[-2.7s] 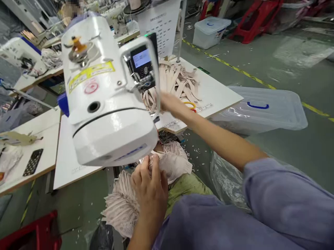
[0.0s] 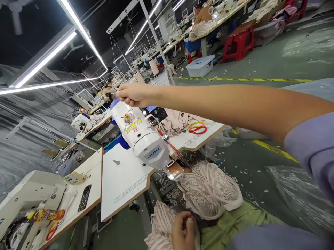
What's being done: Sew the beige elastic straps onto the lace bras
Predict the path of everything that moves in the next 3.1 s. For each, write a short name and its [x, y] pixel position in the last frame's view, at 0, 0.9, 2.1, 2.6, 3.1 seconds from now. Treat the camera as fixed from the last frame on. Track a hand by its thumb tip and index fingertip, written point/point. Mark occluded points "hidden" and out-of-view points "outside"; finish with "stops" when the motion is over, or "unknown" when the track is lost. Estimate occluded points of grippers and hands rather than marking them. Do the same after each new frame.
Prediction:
thin sewing thread: hidden [120, 120] [125, 150] [144, 163] [123, 171]
left hand: [218, 211]/[220, 210] [157, 124]/[165, 126] [145, 183]/[157, 182] unknown

